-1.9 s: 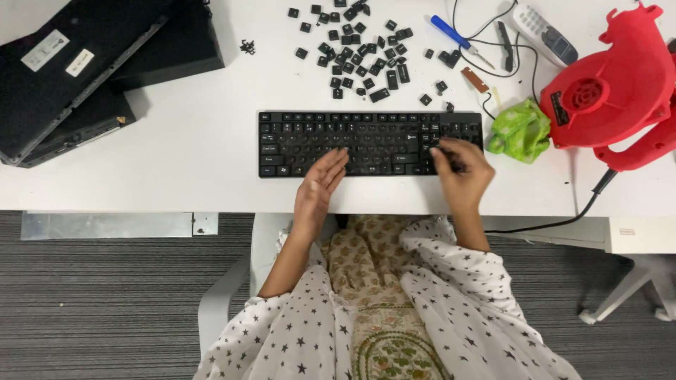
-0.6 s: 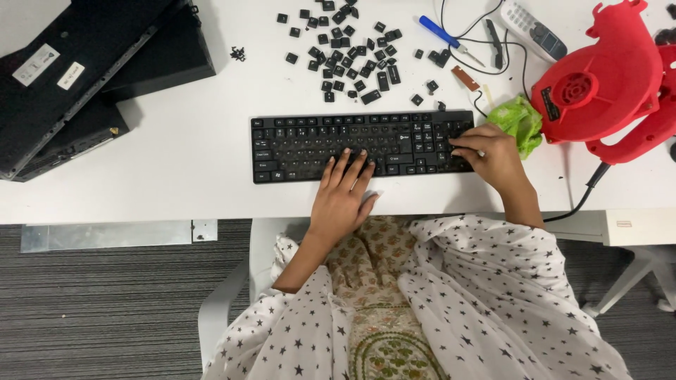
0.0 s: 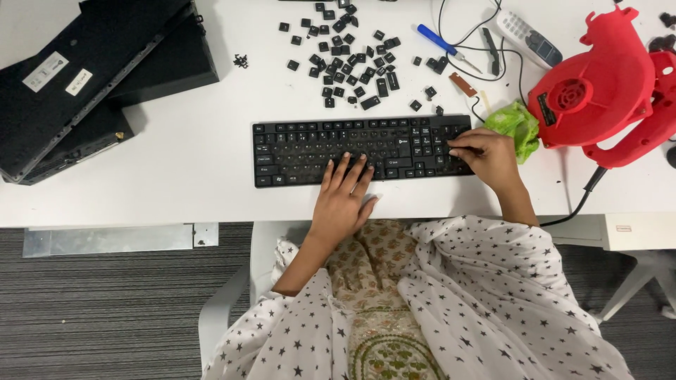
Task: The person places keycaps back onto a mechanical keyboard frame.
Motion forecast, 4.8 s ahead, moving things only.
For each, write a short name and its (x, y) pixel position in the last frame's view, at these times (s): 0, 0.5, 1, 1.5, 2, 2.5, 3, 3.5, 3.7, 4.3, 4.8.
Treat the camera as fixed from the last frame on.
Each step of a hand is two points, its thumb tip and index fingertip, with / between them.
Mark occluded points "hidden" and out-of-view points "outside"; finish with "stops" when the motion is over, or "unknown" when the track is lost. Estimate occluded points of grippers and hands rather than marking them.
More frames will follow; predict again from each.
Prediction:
left hand: (376, 197)/(369, 170) (365, 187)/(368, 170) (356, 185)/(366, 169) stops
right hand: (452, 153)/(451, 140) (449, 154)/(449, 143) (455, 152)/(451, 146) (460, 158)/(448, 152) (458, 157)/(447, 153) (451, 154)/(449, 146) (447, 154)/(449, 146) (449, 155)/(449, 146) (447, 154)/(449, 147) (446, 154)/(448, 145) (428, 139)/(430, 134)

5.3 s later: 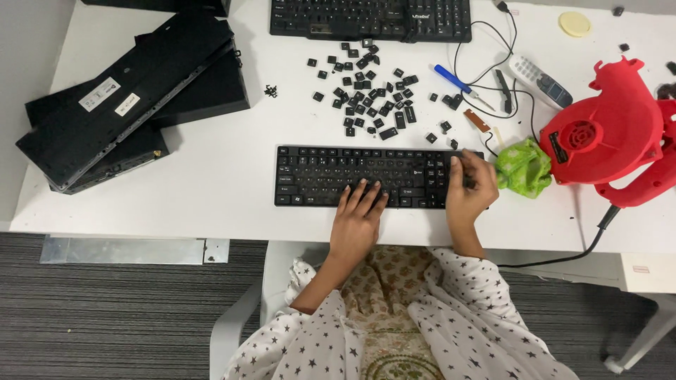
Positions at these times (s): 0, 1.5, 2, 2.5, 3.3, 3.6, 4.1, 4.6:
left hand: (375, 214)/(383, 198) (377, 213)/(384, 198) (377, 211)/(379, 194) (373, 215)/(358, 205) (372, 213)/(373, 205) stops
right hand: (452, 160)/(461, 154) (503, 163)/(509, 154) (516, 172)/(524, 164) (496, 170)/(502, 160) (396, 206)/(396, 198) (396, 204)/(396, 197) (399, 208)/(394, 199) (396, 211)/(392, 206)

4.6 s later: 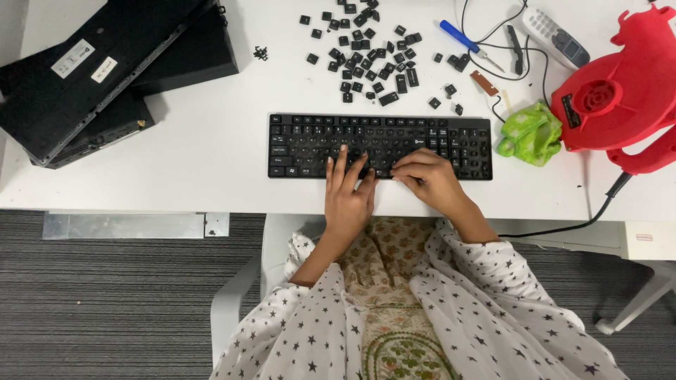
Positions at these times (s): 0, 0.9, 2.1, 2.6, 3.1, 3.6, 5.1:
long black keycap: (400, 83) (400, 83) (400, 83) (400, 83) (400, 83) (404, 95) (405, 105)
right hand: (396, 178)/(393, 173) (404, 175)/(404, 168) (428, 132)/(429, 125) (442, 130)/(443, 119) (406, 90)/(400, 77) (405, 108)/(405, 95) (446, 143)/(449, 135)

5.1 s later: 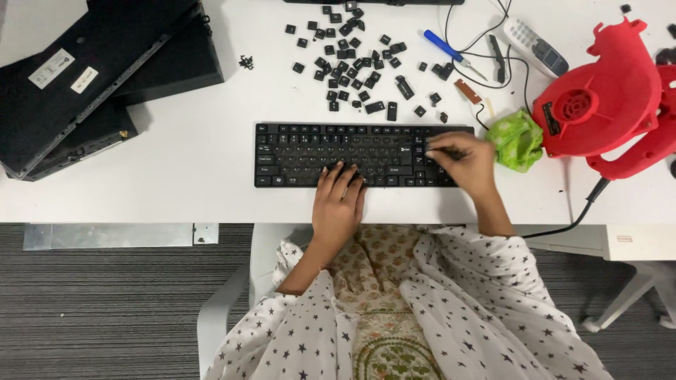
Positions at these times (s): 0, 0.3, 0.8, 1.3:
right hand: (433, 149)/(436, 140) (399, 164)/(399, 155) (399, 163)/(398, 157) (406, 161)/(397, 159)

